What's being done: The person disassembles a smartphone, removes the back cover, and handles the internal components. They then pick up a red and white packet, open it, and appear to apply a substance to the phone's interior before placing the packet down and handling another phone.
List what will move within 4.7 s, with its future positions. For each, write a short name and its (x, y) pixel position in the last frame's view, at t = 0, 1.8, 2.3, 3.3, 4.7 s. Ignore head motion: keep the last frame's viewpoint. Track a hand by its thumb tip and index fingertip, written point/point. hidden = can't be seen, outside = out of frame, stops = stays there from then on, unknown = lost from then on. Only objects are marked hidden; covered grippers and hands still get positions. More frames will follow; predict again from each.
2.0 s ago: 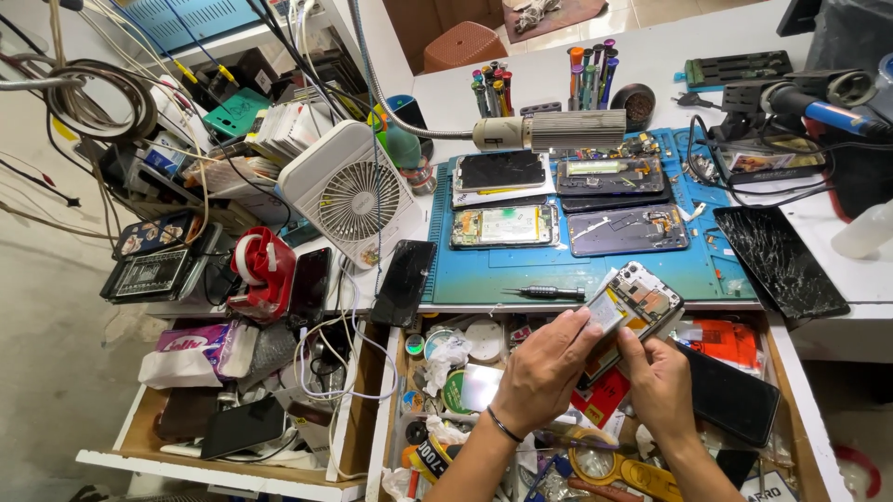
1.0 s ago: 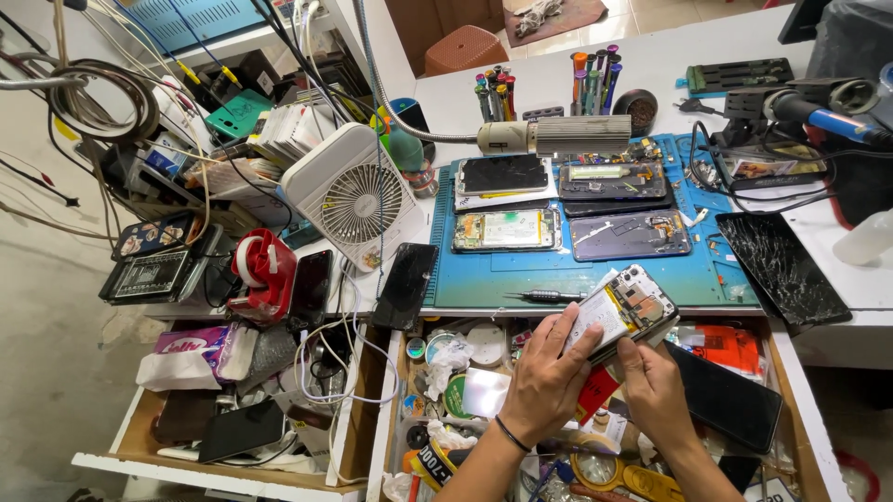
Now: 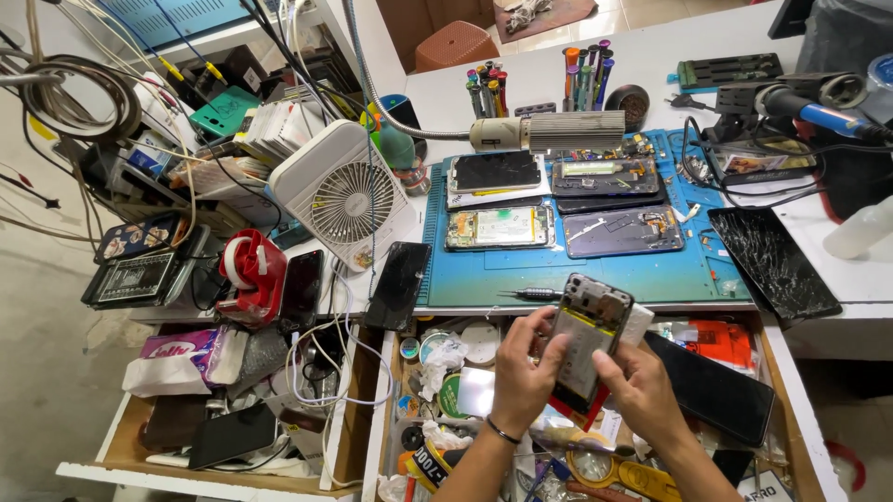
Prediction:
opened smartphone with exposed battery: (583, 339) (503, 296) (549, 316) (551, 334) (594, 400)
red and white padded packet: (608, 371) (816, 242) (593, 333) (610, 309) (685, 302)
left hand: (565, 340)/(560, 315) (484, 295)/(487, 288) (526, 312)/(528, 304) (542, 323)/(528, 310) (581, 407)/(609, 364)
right hand: (596, 356)/(581, 353) (837, 202)/(842, 177) (574, 334)/(562, 325) (617, 308)/(659, 262) (753, 287)/(651, 268)

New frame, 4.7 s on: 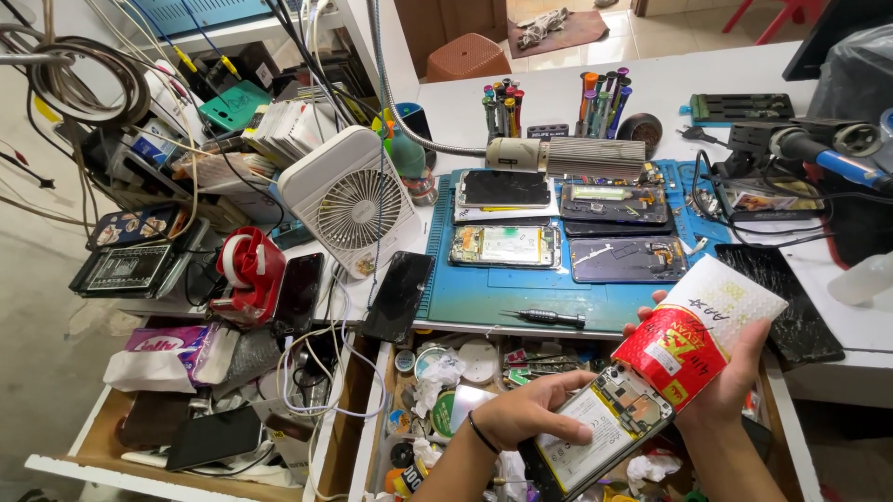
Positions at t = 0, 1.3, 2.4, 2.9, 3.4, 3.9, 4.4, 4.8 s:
opened smartphone with exposed battery: (597, 428) (616, 377) hidden hidden hidden hidden hidden hidden
red and white padded packet: (696, 335) (726, 337) (662, 354) (653, 356) (623, 353) (593, 331) (613, 361) (614, 344)
left hand: (585, 434)/(613, 390) (567, 389)/(579, 332) (608, 394)/(598, 354) (606, 399)/(599, 362) (607, 416)/(579, 366) (572, 393)/(553, 345) (568, 359)/(602, 372) (612, 423)/(568, 317)
right hand: (768, 326)/(662, 297) (795, 341)/(700, 298) (715, 349)/(626, 322) (700, 348)/(618, 327) (618, 349)/(587, 325) (629, 345)/(593, 318) (626, 338)/(609, 323) (623, 334)/(612, 319)

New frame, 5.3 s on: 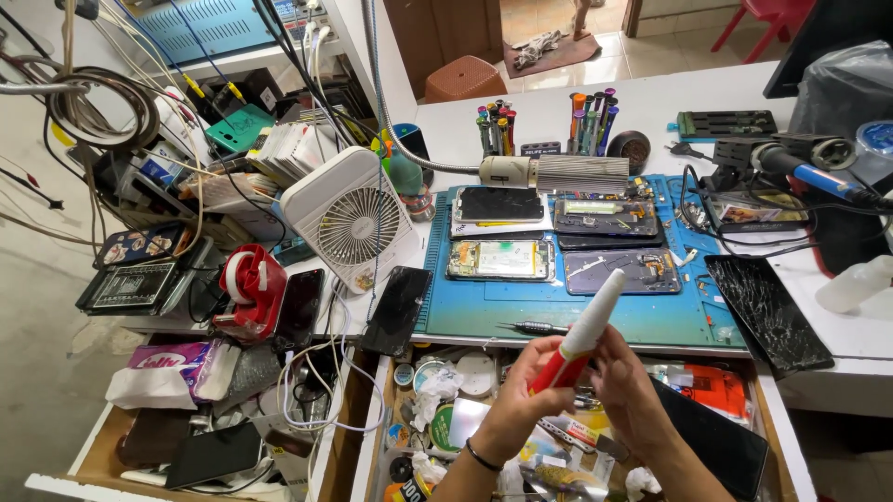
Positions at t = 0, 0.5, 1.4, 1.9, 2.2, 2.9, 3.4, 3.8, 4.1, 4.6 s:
red and white padded packet: (580, 337) (605, 356) (582, 347) (609, 373) (587, 369) (632, 268) (630, 266) (620, 266) stops
left hand: (574, 396)/(572, 353) (550, 361)/(580, 362) (586, 412)/(544, 322) (589, 397)/(603, 384) (574, 390)/(611, 388) (595, 309)/(590, 267) (601, 302)/(595, 253) (581, 330)/(554, 358) (549, 366)/(558, 338) (541, 363)/(536, 329)
right hand: (610, 365)/(580, 325) (604, 360)/(593, 339) (589, 357)/(571, 336) (637, 336)/(613, 344) (624, 338)/(608, 329) (613, 346)/(604, 348) (608, 346)/(598, 348) (640, 329)/(638, 334) (737, 305)/(745, 283) (735, 330)/(777, 312)

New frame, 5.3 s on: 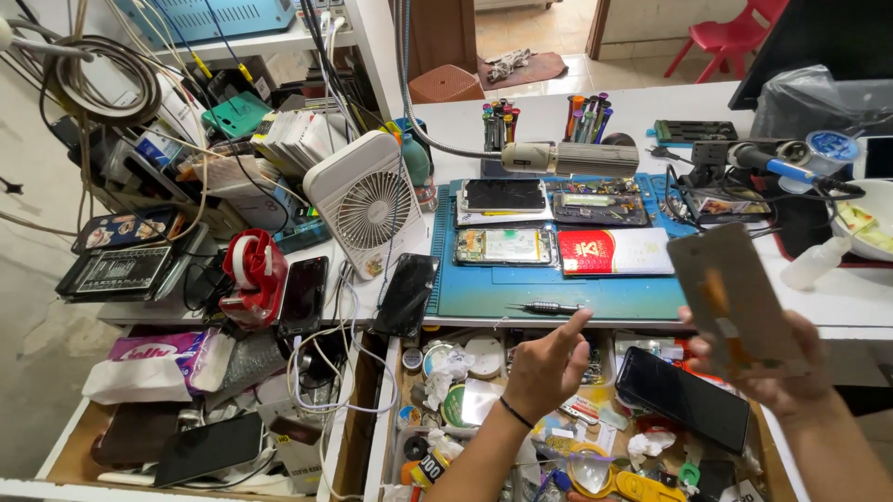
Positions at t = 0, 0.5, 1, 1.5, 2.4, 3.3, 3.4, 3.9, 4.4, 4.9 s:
cracked screen panel with silver back: (735, 303) (611, 307) (605, 315) (602, 330) (633, 246) stops
black smartphone with taped edge: (407, 293) (407, 293) (407, 293) (407, 293) (407, 293) (413, 289) (414, 284) (646, 325) (647, 335) (636, 354)
left hand: (586, 347)/(588, 314) (607, 368)/(604, 319) (578, 336)/(567, 300) (588, 355)/(613, 330) (620, 271)/(606, 246) (431, 321)/(395, 267) (429, 322)/(391, 261) (644, 369)/(613, 292) (637, 371)/(620, 321) (656, 388)/(642, 333)
right hand: (790, 310)/(707, 285) (614, 344)/(611, 325) (603, 333)/(598, 326) (608, 336)/(592, 320) (686, 311)/(692, 293) (611, 332)/(619, 291) (612, 332)/(616, 295) (648, 323)/(637, 302) (657, 311)/(638, 331) (634, 324)/(611, 329)

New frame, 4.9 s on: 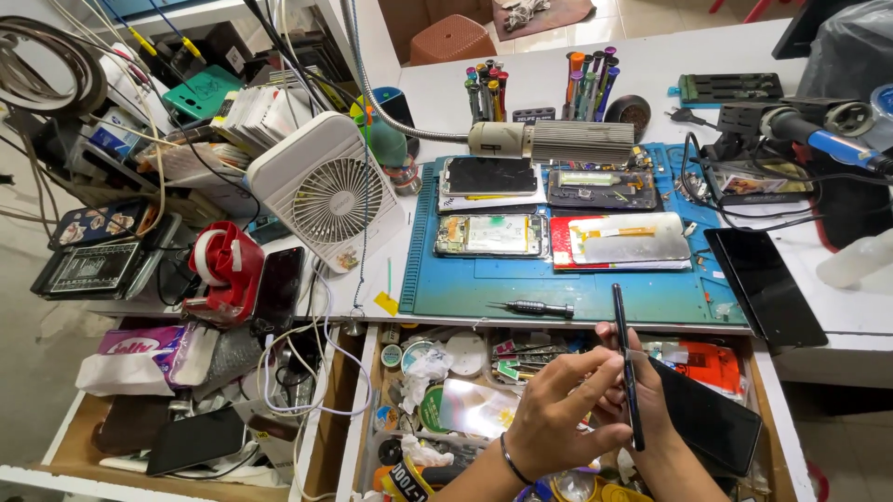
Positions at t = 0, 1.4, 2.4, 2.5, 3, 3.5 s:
black smartphone with taped edge: (628, 365) (645, 345) (641, 343) (645, 342) (527, 390) (558, 350)
left hand: (631, 433)/(620, 362) (602, 385)/(613, 344) (609, 383)/(597, 331) (606, 378)/(596, 339) (517, 325)/(491, 280) (566, 355)/(542, 284)
right hand: (628, 330)/(602, 334) (663, 325)/(644, 308) (669, 324)/(662, 302) (678, 330)/(671, 301) (567, 409)/(505, 404) (550, 382)/(560, 333)

